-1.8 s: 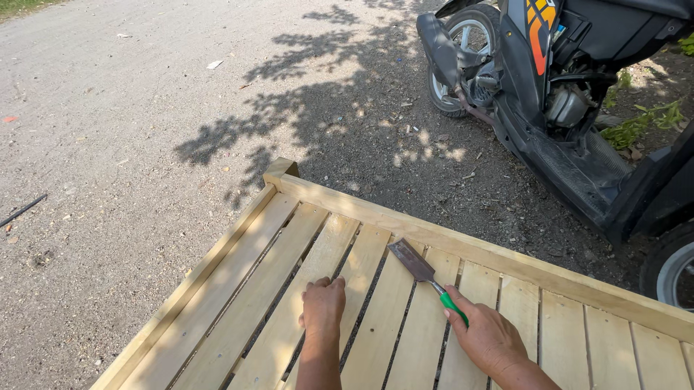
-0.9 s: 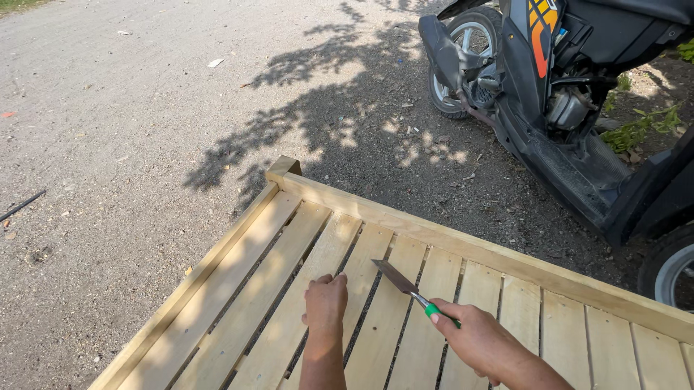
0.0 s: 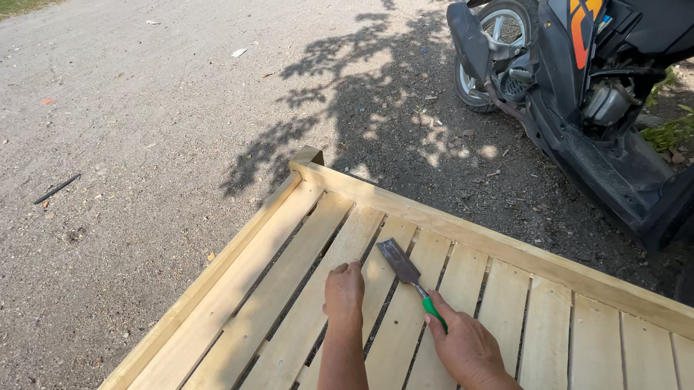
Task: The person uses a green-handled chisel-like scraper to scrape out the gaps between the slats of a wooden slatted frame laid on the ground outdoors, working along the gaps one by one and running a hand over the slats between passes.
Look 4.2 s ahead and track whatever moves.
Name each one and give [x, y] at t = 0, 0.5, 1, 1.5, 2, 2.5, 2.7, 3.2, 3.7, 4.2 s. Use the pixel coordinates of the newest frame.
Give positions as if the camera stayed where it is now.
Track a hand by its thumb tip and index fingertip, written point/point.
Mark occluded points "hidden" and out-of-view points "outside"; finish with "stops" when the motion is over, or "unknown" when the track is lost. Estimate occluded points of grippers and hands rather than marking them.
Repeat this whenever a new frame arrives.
green-handled chisel: [415, 284] [396, 279] [398, 275] [392, 262] [382, 273] [382, 281] [377, 264] [374, 275] [376, 284] [400, 315]
right hand: [431, 317]/[435, 294] [409, 310]/[411, 284] [408, 304]/[412, 281] [402, 291]/[406, 268] [395, 301]/[399, 278] [397, 313]/[398, 286] [391, 292]/[393, 270] [387, 304]/[388, 279] [387, 315]/[388, 285] [419, 357]/[420, 321]

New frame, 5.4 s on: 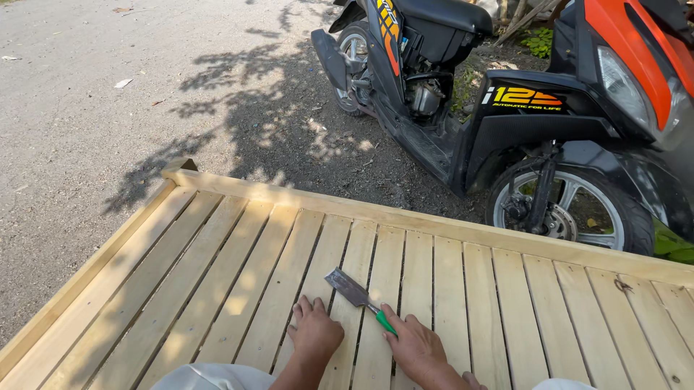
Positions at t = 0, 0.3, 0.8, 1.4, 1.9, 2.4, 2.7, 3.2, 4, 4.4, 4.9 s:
green-handled chisel: [369, 305] [394, 289] [424, 286] [421, 323] [404, 300] [401, 296] [399, 301] [402, 302] [392, 302] [392, 308] [396, 309]
left hand: [330, 328]/[315, 300] [332, 330]/[318, 300] [346, 330]/[337, 298] [364, 324]/[356, 310] [410, 314]/[407, 308] [408, 310]/[402, 304] [410, 314]/[398, 312] [422, 319]/[400, 311] [407, 321]/[394, 310] [408, 325]/[390, 313] [414, 327]/[397, 316]
right hand: [388, 334]/[386, 304] [405, 314]/[417, 301] [437, 313]/[440, 307] [435, 351]/[449, 341] [407, 321]/[395, 327] [403, 324]/[394, 332] [405, 326]/[399, 336] [414, 324]/[401, 333] [402, 327]/[390, 335] [422, 334]/[410, 340] [427, 338]/[415, 345]

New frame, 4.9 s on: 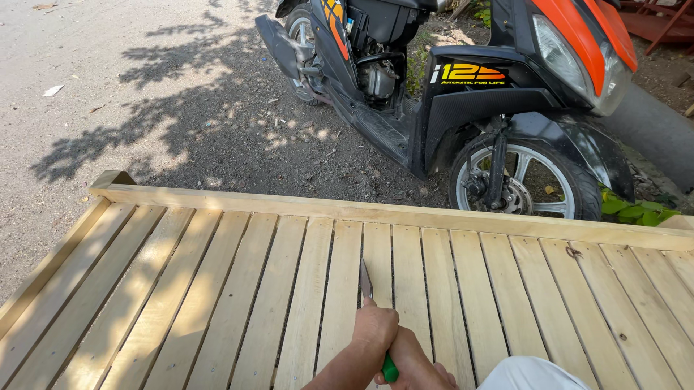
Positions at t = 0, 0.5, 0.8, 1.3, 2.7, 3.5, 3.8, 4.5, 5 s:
green-handled chisel: [369, 299] [367, 292] [372, 295] [373, 293] [360, 317] [357, 313] [358, 308] [355, 320] [358, 316]
left hand: [387, 314]/[371, 305] [382, 309]/[369, 295] [390, 313]/[372, 298] [391, 306]/[378, 298] [353, 335]/[353, 313] [352, 331]/[351, 312] [359, 311]/[365, 313] [366, 334]/[355, 332] [367, 318]/[368, 322]
right hand: [401, 324]/[390, 332] [378, 319]/[367, 327] [389, 322]/[377, 335] [387, 320]/[375, 330] [342, 335]/[355, 324] [348, 337]/[360, 324] [356, 324]/[346, 317] [351, 337]/[348, 335] [361, 333]/[357, 331]

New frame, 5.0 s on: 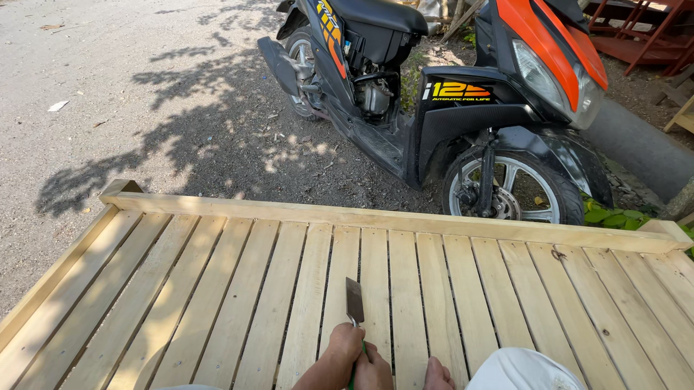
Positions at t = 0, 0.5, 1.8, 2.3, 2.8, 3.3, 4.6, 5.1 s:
green-handled chisel: [356, 324] [359, 327] [372, 337] [370, 335] [366, 318] [366, 304] [369, 304] [345, 285]
left hand: [364, 326]/[366, 330] [372, 327]/[378, 330] [380, 342]/[361, 326] [376, 343]/[362, 323] [373, 332]/[365, 312] [371, 314]/[367, 303] [373, 318]/[376, 319] [349, 307]/[346, 301]
right hand: [358, 340]/[355, 339] [366, 341]/[361, 340] [390, 340]/[380, 341] [388, 335]/[377, 336] [376, 324]/[369, 324] [380, 320]/[367, 330] [370, 340]/[381, 315] [350, 324]/[355, 294]

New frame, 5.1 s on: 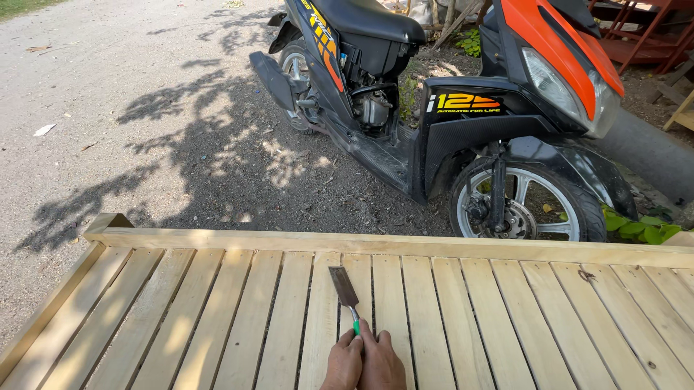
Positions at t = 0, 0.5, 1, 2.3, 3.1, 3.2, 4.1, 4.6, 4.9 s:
green-handled chisel: [352, 310] [340, 297] [336, 299] [343, 299] [316, 297] stops
left hand: [358, 334]/[354, 326] [342, 314]/[351, 314] [336, 318]/[342, 320] [342, 324]/[345, 324] [321, 313]/[321, 318] [322, 311]/[321, 317] [328, 310]/[323, 318] [321, 309]/[317, 321] [320, 306]/[319, 319]
right hand: [361, 353]/[364, 319] [350, 350]/[354, 312] [339, 358]/[348, 317] [344, 342]/[358, 312] [317, 360]/[330, 321] [319, 347]/[329, 325] [320, 342]/[330, 335] [311, 346]/[319, 339] [311, 343]/[319, 331]

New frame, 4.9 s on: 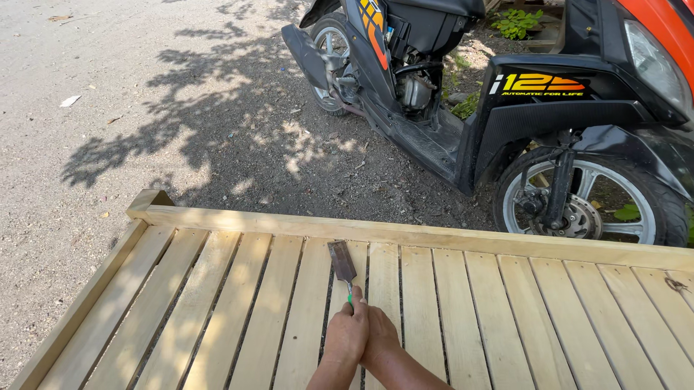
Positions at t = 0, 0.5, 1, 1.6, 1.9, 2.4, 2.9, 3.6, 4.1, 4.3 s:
green-handled chisel: [349, 284] [355, 286] [358, 283] [329, 282] [335, 282] [341, 279] [353, 279] [266, 337] [262, 309] [275, 318]
left hand: [359, 296]/[354, 308] [367, 301]/[362, 312] [372, 300]/[362, 309] [353, 294]/[337, 303] [365, 299]/[347, 306] [373, 300]/[358, 305] [383, 297]/[368, 302] [275, 311]/[253, 307] [225, 369]/[177, 356] [228, 360]/[183, 348]
right hand: [348, 333]/[355, 321] [358, 336]/[365, 325] [354, 335]/[362, 308] [335, 328]/[339, 293] [347, 332]/[348, 282] [357, 324]/[351, 278] [368, 321]/[366, 276] [298, 364]/[294, 341] [285, 336]/[281, 308] [299, 346]/[291, 315]

